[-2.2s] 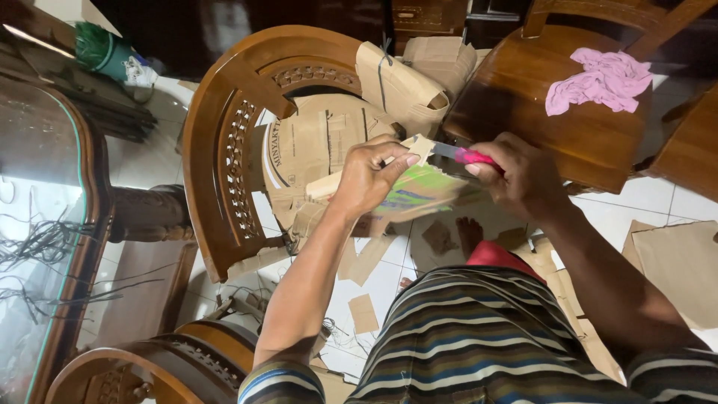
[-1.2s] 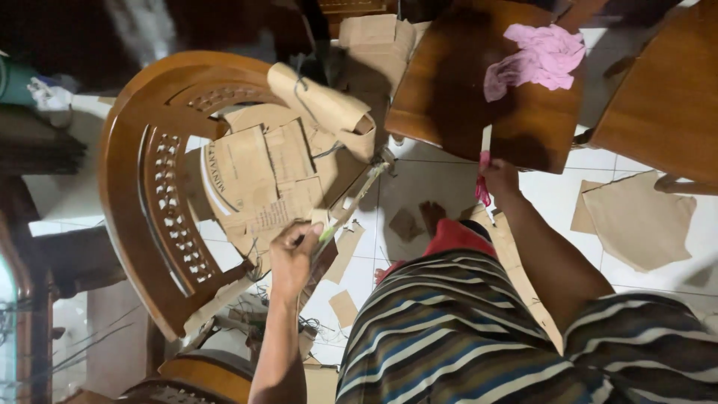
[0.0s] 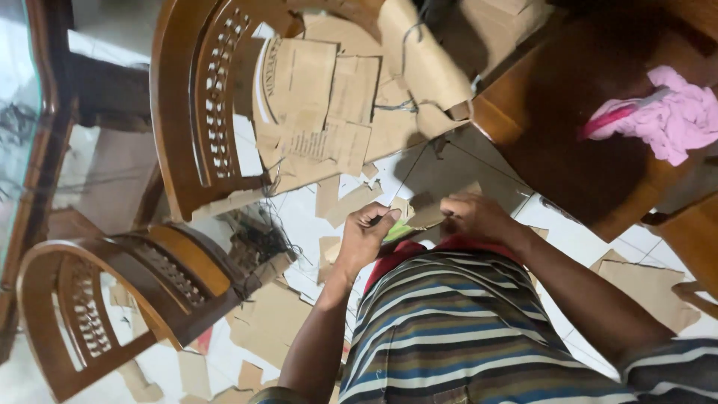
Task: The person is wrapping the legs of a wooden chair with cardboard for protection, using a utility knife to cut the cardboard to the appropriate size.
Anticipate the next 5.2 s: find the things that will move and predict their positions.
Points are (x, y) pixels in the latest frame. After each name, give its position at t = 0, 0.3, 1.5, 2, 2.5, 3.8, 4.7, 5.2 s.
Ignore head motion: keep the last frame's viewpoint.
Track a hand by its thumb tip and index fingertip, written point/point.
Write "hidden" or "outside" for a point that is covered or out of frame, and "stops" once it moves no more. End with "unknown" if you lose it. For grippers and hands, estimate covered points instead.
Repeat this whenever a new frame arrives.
cardboard sheet with green print on one side: (417, 220) (384, 214) (193, 172) (154, 167) (83, 130) (122, 94) (169, 104) (242, 93)
left hand: (399, 213)/(396, 222) (318, 241)/(329, 251) (221, 226)/(221, 216) (174, 215)/(176, 209) (128, 183)/(133, 179) (65, 113)/(71, 116) (109, 147)/(110, 164) (214, 171)/(213, 167)
right hand: (445, 220)/(437, 212) (439, 226)/(437, 217) (328, 176)/(345, 163) (275, 135)/(294, 114) (262, 113)/(281, 104) (199, 122)/(199, 111) (241, 120)/(247, 109) (303, 114)/(309, 107)

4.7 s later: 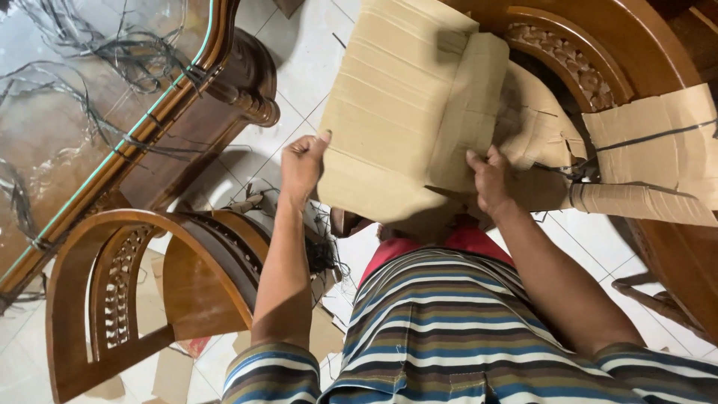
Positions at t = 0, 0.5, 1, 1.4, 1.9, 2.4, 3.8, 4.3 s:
cardboard sheet with green print on one side: (409, 112) (469, 120) (443, 105) (367, 123) (336, 159) (387, 140) (365, 133) (364, 143)
left hand: (329, 139)/(324, 158) (397, 189)/(393, 184) (398, 196)/(395, 192) (388, 186)/(388, 162) (299, 131)/(289, 140) (308, 149)/(310, 156) (360, 174)/(337, 145) (356, 172)/(340, 155)
right hand: (466, 148)/(471, 138) (530, 161)/(537, 155) (522, 138)/(517, 138) (471, 103)/(455, 97) (384, 96)/(352, 67) (417, 178)/(442, 168) (366, 207)/(367, 198) (343, 240)/(354, 208)

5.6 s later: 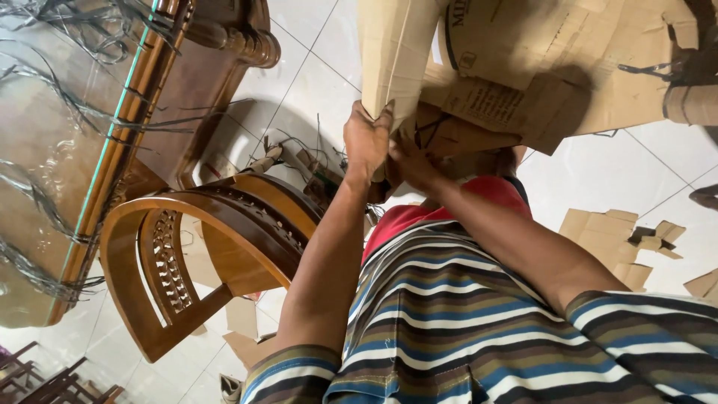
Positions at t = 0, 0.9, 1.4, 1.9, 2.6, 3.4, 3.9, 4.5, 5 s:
cardboard sheet with green print on one side: (395, 67) (387, 57) (387, 55) (383, 50) (386, 57) (381, 54) (384, 46) stops
left hand: (404, 109)/(389, 113) (384, 100)/(370, 103) (383, 104)/(369, 104) (382, 106)/(363, 105) (380, 109)/(363, 107) (383, 104)/(365, 105) (385, 103)/(370, 108) (380, 105)/(367, 116) (387, 108)/(366, 103)
right hand: (377, 137)/(392, 126) (402, 85)/(409, 107) (402, 88)/(399, 107) (423, 6)/(403, 28) (405, 100)/(408, 105) (399, 98)/(413, 95) (420, 27)/(407, 30) outside/(420, 2) (420, 7)/(406, 4)

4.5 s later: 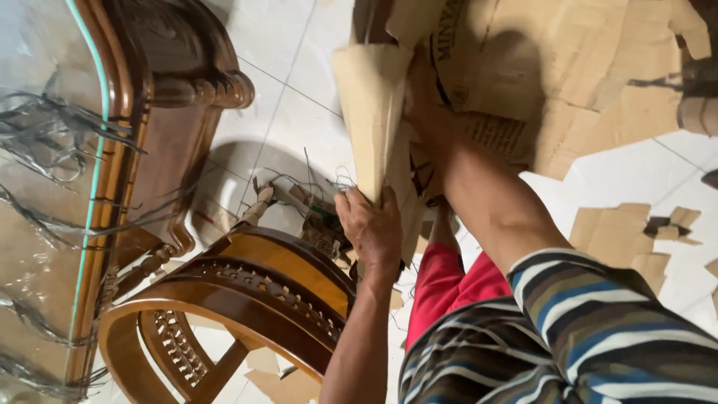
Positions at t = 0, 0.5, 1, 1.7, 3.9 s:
cardboard sheet with green print on one side: (374, 118) (378, 117) (383, 111) (381, 125) (405, 121)
left hand: (383, 185)/(370, 199) (390, 187)/(367, 186) (377, 192)/(378, 199) (388, 202)/(379, 203) (413, 196)/(393, 195)
right hand: (415, 43)/(410, 62) (414, 78)/(394, 67) (362, 147)/(395, 107) (335, 146)/(381, 101) unknown

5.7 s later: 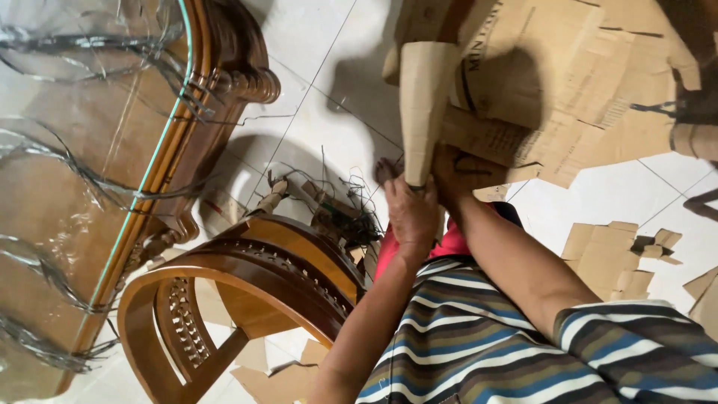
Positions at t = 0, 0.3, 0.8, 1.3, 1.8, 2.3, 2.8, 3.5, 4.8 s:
black plastic tie string: (417, 189) (429, 191) (452, 196) (454, 192) (441, 190) (412, 207) (428, 233) (412, 230) (390, 208)
left hand: (432, 184)/(413, 182) (415, 178)/(419, 173) (425, 177)/(419, 175) (420, 144)/(432, 150) (387, 166)/(396, 173) (373, 206)/(389, 215) (413, 236)/(420, 244) (408, 232)/(410, 243) (355, 214)/(349, 200)
right hand: (413, 170)/(425, 142) (396, 174)/(402, 144) (412, 181)/(416, 148) (472, 194)/(477, 164) (426, 168)/(428, 148) (447, 190)/(449, 182) (428, 234)/(427, 211) (417, 232)/(415, 226) (394, 214)/(398, 222)

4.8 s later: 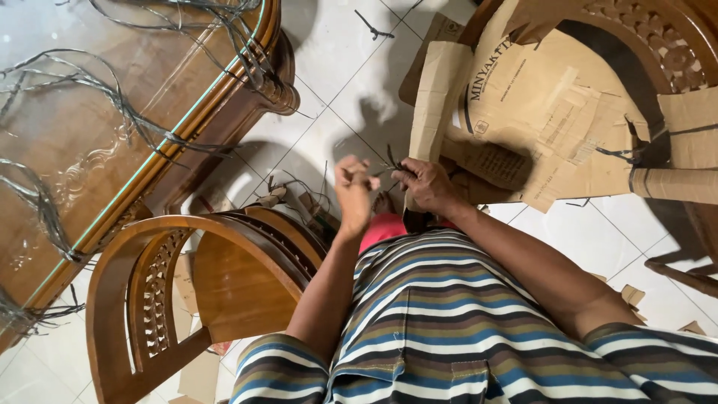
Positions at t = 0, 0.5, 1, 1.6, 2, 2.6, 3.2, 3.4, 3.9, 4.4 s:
left hand: (363, 168)/(359, 158) (394, 181)/(370, 172) (401, 177)/(406, 181) (389, 175)/(394, 183) (399, 177)/(402, 184) (411, 173)/(413, 183) (401, 173)/(407, 194) (385, 169)/(399, 191) (365, 167)/(388, 189) (363, 160)/(388, 175)
right hand: (396, 172)/(397, 180) (397, 167)/(403, 180) (397, 166)/(403, 182) (392, 156)/(395, 165) (377, 147)/(377, 153) (390, 137)/(389, 130) (390, 163)/(391, 165) (398, 154)/(398, 160) (404, 172)/(406, 169) (399, 180)/(401, 176)

